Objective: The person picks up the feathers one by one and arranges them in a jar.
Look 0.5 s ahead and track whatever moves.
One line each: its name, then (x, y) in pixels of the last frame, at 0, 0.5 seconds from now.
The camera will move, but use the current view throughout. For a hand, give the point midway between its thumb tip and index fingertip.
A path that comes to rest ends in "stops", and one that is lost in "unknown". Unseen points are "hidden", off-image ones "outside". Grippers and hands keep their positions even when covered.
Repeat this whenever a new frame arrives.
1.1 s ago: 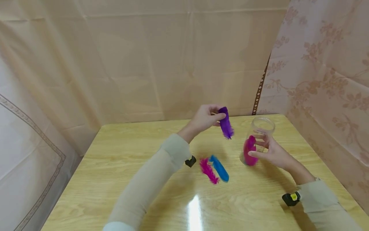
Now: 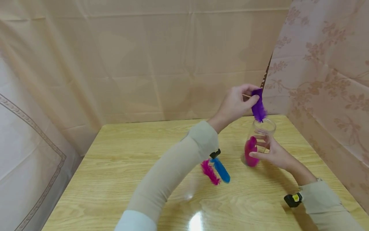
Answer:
left hand: (260, 94) (268, 99)

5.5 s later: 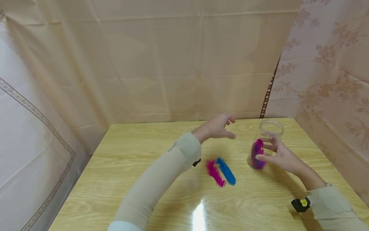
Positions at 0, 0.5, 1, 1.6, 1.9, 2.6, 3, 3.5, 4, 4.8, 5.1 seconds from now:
left hand: (236, 130) (221, 142) (215, 155) (214, 164) (213, 165) (213, 169) stops

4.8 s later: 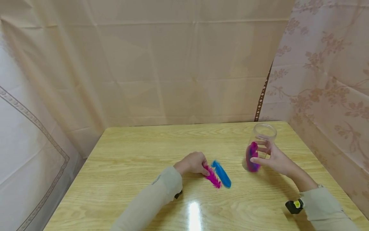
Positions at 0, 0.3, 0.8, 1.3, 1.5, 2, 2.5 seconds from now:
ragged magenta feather: (212, 176) (213, 176) (214, 158) (217, 151) (220, 141) (227, 129) (234, 117)
left hand: (206, 173) (207, 172) (210, 159) (216, 147) (219, 136) (226, 125) (236, 113)

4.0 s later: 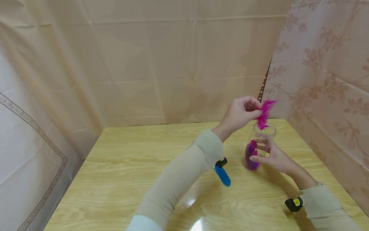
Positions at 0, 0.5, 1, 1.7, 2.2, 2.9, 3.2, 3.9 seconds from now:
ragged magenta feather: (265, 114) (267, 121) (265, 121) (253, 154) stops
left hand: (262, 111) (265, 119) (263, 120) (265, 123) (266, 124) (259, 123) (246, 128) (223, 148)

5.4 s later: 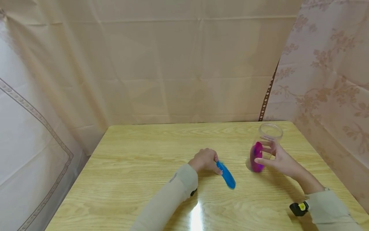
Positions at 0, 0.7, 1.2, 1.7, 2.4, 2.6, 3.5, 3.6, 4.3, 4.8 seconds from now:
blue feather: (227, 175) (227, 175) (228, 177) (228, 176) (227, 175) (226, 173) (230, 155) (230, 152) (228, 143) (235, 140)
left hand: (220, 169) (220, 169) (219, 170) (218, 170) (219, 171) (219, 171) (225, 157) (225, 154) (226, 145) (232, 143)

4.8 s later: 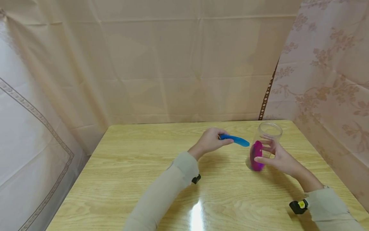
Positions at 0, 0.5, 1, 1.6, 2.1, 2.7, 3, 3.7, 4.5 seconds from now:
blue feather: (235, 139) (243, 137) (248, 135) (255, 129) (260, 127) (263, 119) (265, 115) (275, 113) (274, 123)
left hand: (233, 142) (239, 139) (244, 138) (253, 132) (260, 126) (262, 119) (265, 116) (273, 113) (274, 124)

